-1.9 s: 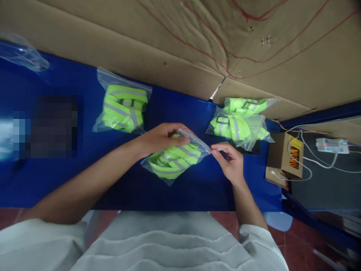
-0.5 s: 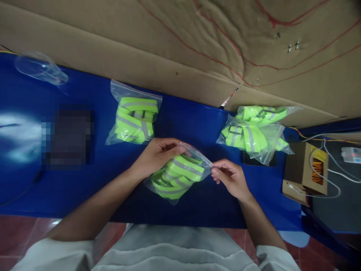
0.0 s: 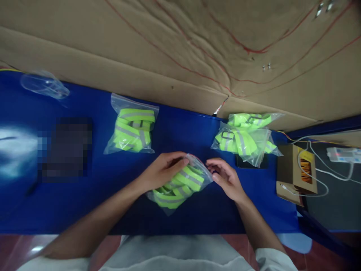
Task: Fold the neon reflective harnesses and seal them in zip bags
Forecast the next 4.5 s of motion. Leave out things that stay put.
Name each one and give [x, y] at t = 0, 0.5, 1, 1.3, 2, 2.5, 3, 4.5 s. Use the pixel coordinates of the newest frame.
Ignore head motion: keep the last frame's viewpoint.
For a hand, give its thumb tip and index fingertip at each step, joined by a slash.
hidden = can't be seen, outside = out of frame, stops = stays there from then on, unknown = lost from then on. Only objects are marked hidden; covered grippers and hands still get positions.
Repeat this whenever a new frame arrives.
zip bag with folded neon harness: [179, 184] [182, 205] [182, 216] [182, 211] [184, 205] [185, 203] [186, 202] [186, 192]
left hand: [191, 163]/[196, 162] [198, 179]/[201, 180] [202, 191]/[198, 192] [201, 187]/[199, 185] [201, 176]/[198, 175] [203, 178]/[202, 178] [202, 177]/[201, 176] [90, 156]/[27, 133]
right hand: [209, 177]/[206, 164] [208, 187]/[202, 177] [199, 188]/[199, 183] [205, 178]/[202, 179] [200, 184]/[201, 180] [199, 183]/[201, 183] [199, 182]/[203, 181] [202, 179]/[203, 178]

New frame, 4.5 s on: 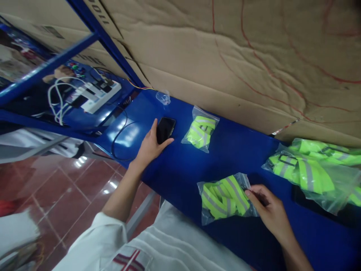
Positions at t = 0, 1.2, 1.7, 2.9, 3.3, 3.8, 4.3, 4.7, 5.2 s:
left hand: [172, 141]/[155, 120] [157, 144]/[156, 139] [154, 146]/[152, 136] [156, 149]/[156, 137] [153, 148]/[156, 143] [157, 138]/[156, 128] [143, 145]/[147, 151] [150, 142]/[154, 137] [154, 144]/[155, 136]

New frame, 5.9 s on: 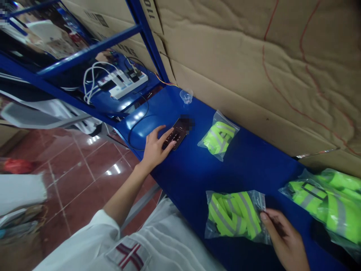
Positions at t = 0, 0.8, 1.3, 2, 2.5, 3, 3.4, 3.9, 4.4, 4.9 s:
zip bag with folded neon harness: [235, 215] [236, 215] [236, 216] [236, 218] [236, 217] [231, 211] [214, 211] [216, 197] [209, 190] [211, 188]
left hand: [174, 142]/[173, 129] [175, 144]/[174, 136] [171, 146]/[176, 138] [176, 146]/[179, 137] [167, 154]/[168, 143] [169, 158]/[168, 143] [225, 194]/[229, 187] [221, 168]/[219, 171] [208, 164]/[212, 161] [211, 162]/[212, 151]
right hand: [262, 217]/[263, 214] [262, 217]/[262, 213] [262, 217]/[262, 213] [262, 217]/[262, 214] [262, 217]/[263, 213] [258, 212]/[258, 211] [235, 201]/[232, 199] [238, 182]/[237, 185] [238, 182]/[238, 175] [240, 175]/[238, 179]

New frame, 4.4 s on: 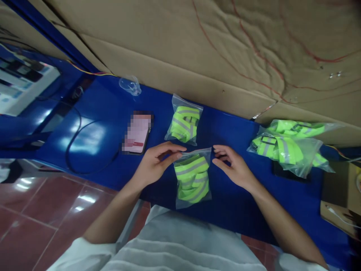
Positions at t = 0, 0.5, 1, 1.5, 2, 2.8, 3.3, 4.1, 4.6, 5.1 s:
zip bag with folded neon harness: [192, 178] [193, 175] [203, 170] [204, 114] stops
clear plastic zip bag: [285, 151] [285, 151] [285, 151] [282, 150] [236, 193] [252, 179] [228, 178] [220, 176] [222, 173] [220, 170]
neon reflective harness with black buckle: [279, 149] [279, 149] [279, 149] [277, 148] [233, 196] [251, 179] [232, 177] [224, 173] [225, 172] [223, 170]
left hand: [182, 156]/[185, 151] [183, 152]/[181, 141] [206, 169]/[198, 141] [225, 141]/[226, 117] [230, 180]/[234, 156] [216, 202]/[221, 201] [222, 192]/[222, 195] [210, 186]/[206, 186] [215, 199]/[215, 198] [207, 192]/[207, 200]
right hand: [214, 159]/[213, 152] [214, 153]/[214, 156] [251, 174]/[248, 165] [286, 162]/[293, 148] [255, 190]/[249, 162] [280, 194]/[286, 190] [220, 204]/[221, 191] [211, 191]/[205, 180] [216, 198]/[210, 186] [213, 195]/[209, 197]

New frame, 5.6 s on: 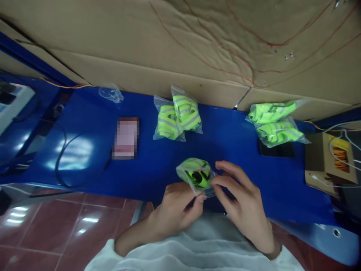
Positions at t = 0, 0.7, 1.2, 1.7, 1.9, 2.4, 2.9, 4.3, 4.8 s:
clear plastic zip bag: [196, 175] [206, 183] [211, 184] [211, 188] [212, 186] [213, 186] [160, 128] [166, 109] [166, 109]
neon reflective harness with black buckle: [196, 173] [204, 187] [211, 186] [212, 189] [213, 188] [211, 186] [261, 161] [207, 164] [198, 164]
left hand: [202, 198]/[203, 205] [197, 202]/[198, 174] [193, 194]/[206, 184] [202, 192]/[213, 183] [203, 195]/[211, 175] [211, 198]/[216, 172] [163, 142]/[145, 124] [195, 157]/[198, 153] [192, 201]/[201, 186]
right hand: [219, 184]/[212, 181] [224, 195]/[217, 180] [227, 196]/[222, 182] [225, 200]/[222, 187] [227, 199]/[220, 188] [212, 196]/[207, 178] [265, 177]/[262, 168] [246, 180]/[257, 166] [221, 185]/[220, 168]

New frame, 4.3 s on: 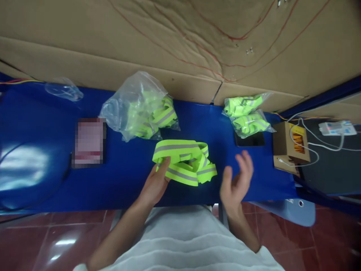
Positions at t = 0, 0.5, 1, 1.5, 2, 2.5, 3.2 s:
neon reflective harness with black buckle: [183, 161] [173, 162] [177, 163] [165, 170] [170, 167] [181, 169] [173, 182]
left hand: [169, 156]/[175, 151] [166, 201]/[169, 184] [172, 178]/[180, 163] [151, 190]/[159, 177] [182, 187]/[189, 175] [206, 177]/[209, 159] [231, 191]/[236, 174]
right hand: [220, 172]/[228, 157] [198, 180]/[196, 163] [198, 173]/[193, 156] [240, 167]/[249, 152] [249, 174]/[253, 165] [233, 173]/[236, 160] [231, 192]/[226, 192]

